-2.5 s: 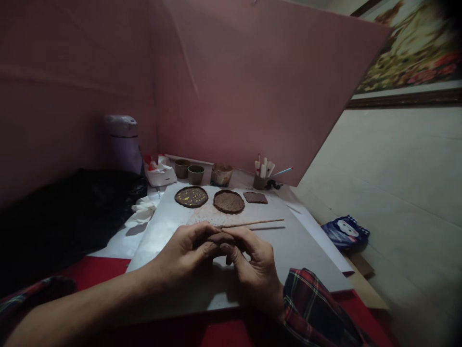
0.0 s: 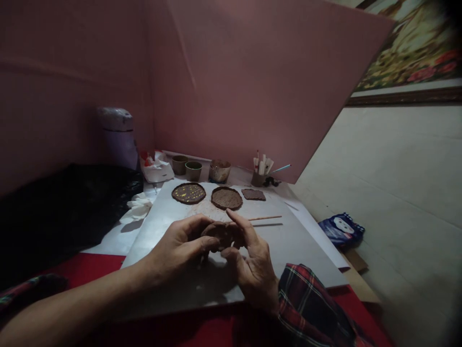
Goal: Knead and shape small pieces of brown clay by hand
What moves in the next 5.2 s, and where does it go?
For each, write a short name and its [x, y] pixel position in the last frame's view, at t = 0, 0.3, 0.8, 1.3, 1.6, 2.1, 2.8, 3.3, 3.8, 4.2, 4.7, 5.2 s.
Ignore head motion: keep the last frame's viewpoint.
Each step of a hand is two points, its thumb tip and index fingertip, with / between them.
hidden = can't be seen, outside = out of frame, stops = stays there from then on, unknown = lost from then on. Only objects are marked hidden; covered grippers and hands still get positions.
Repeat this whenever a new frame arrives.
smooth lump of brown clay: [222, 235] [221, 236] [215, 233] [216, 234] [218, 234] [214, 235] [217, 234] [225, 231] [221, 234] [215, 236] [212, 239] [211, 238]
left hand: [221, 239]/[225, 235] [217, 238]/[218, 240] [218, 232]/[221, 238] [221, 243]/[228, 225] [223, 238]/[230, 230] [219, 237]/[222, 238] [220, 244]/[228, 216] [220, 237]/[228, 216] [222, 245]/[223, 218] [223, 247]/[230, 224] [219, 251]/[228, 238] [220, 247]/[235, 233]
right hand: [223, 244]/[226, 212] [217, 249]/[218, 224] [221, 242]/[214, 229] [229, 239]/[217, 223] [227, 239]/[221, 219] [220, 244]/[213, 230] [228, 233]/[223, 224] [234, 221]/[229, 220] [229, 232]/[222, 228] [225, 246]/[214, 232] [211, 262]/[210, 235] [218, 254]/[210, 229]

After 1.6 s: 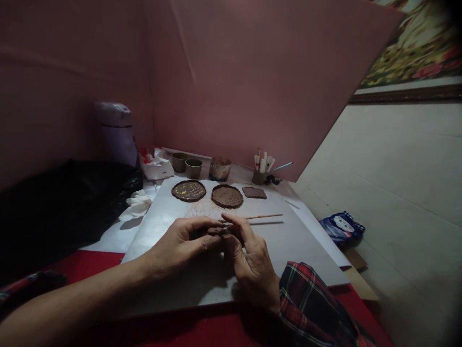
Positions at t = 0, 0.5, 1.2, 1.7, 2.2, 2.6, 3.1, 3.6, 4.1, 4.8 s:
left hand: [223, 236]/[230, 228] [219, 235]/[223, 236] [220, 242]/[229, 214] [220, 235]/[229, 214] [222, 243]/[223, 215] [224, 245]/[230, 221] [219, 249]/[229, 236] [220, 245]/[235, 231] [221, 238]/[232, 236] [219, 227]/[227, 220]
right hand: [228, 237]/[222, 216] [220, 242]/[213, 228] [228, 231]/[223, 222] [235, 219]/[229, 218] [230, 230]/[223, 226] [225, 244]/[214, 230] [211, 260]/[210, 233] [219, 252]/[211, 227] [219, 250]/[210, 228] [225, 245]/[215, 225]

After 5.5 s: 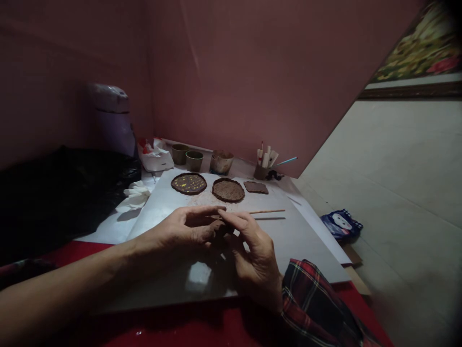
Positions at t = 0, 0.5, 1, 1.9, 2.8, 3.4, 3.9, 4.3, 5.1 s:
smooth lump of brown clay: [220, 229] [218, 237] [217, 237] [217, 239] [219, 237] [214, 236] [213, 238] [212, 238] [217, 235]
left hand: [224, 227]/[233, 213] [218, 231]/[238, 220] [222, 230]/[234, 225] [225, 229]/[234, 225] [224, 229]/[233, 228] [226, 239]/[227, 243] [224, 230]/[225, 238] [225, 230]/[222, 238] [222, 224]/[225, 240]
right hand: [229, 236]/[218, 213] [229, 237]/[218, 211] [221, 244]/[219, 224] [232, 235]/[227, 239] [216, 245]/[216, 219] [208, 251]/[212, 221] [209, 251]/[212, 218] [211, 248]/[210, 219] [214, 245]/[213, 218]

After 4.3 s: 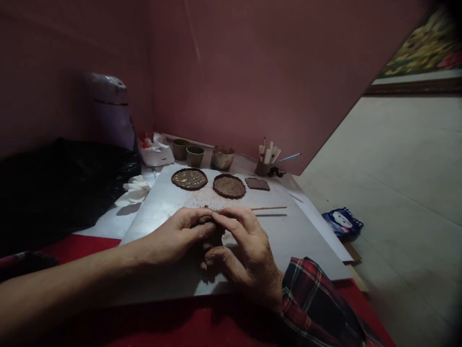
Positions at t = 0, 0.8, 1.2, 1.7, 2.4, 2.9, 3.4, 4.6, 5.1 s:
smooth lump of brown clay: [213, 234] [218, 231] [215, 228] [215, 228] [216, 226] [215, 228] [215, 229] [215, 231] [223, 221]
left hand: [226, 226]/[223, 234] [223, 220]/[225, 236] [222, 225]/[231, 226] [222, 225]/[233, 221] [223, 227]/[235, 222] [223, 223]/[236, 219] [223, 223]/[237, 217] [224, 222]/[235, 227] [195, 183]/[203, 190]
right hand: [212, 244]/[210, 214] [214, 241]/[214, 213] [218, 240]/[215, 212] [222, 237]/[217, 211] [224, 234]/[219, 211] [212, 244]/[217, 208] [212, 249]/[214, 209] [209, 249]/[217, 210] [215, 234]/[227, 205]

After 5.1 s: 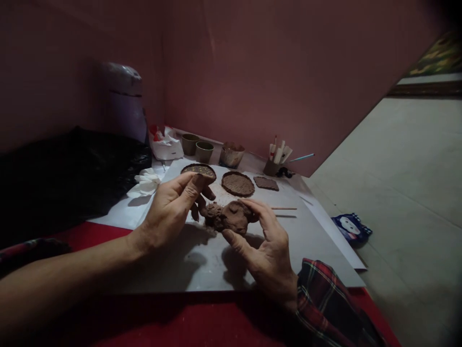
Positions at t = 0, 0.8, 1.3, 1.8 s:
smooth lump of brown clay: [235, 218] [198, 254] [241, 214] [243, 215]
small bit of brown clay: [199, 181] [189, 170] hidden hidden
left hand: [210, 177]/[217, 185] [199, 166]/[204, 173] [205, 233]/[204, 241] [198, 240]/[200, 250]
right hand: [227, 230]/[240, 202] [202, 269]/[204, 232] [240, 224]/[242, 209] [242, 225]/[246, 210]

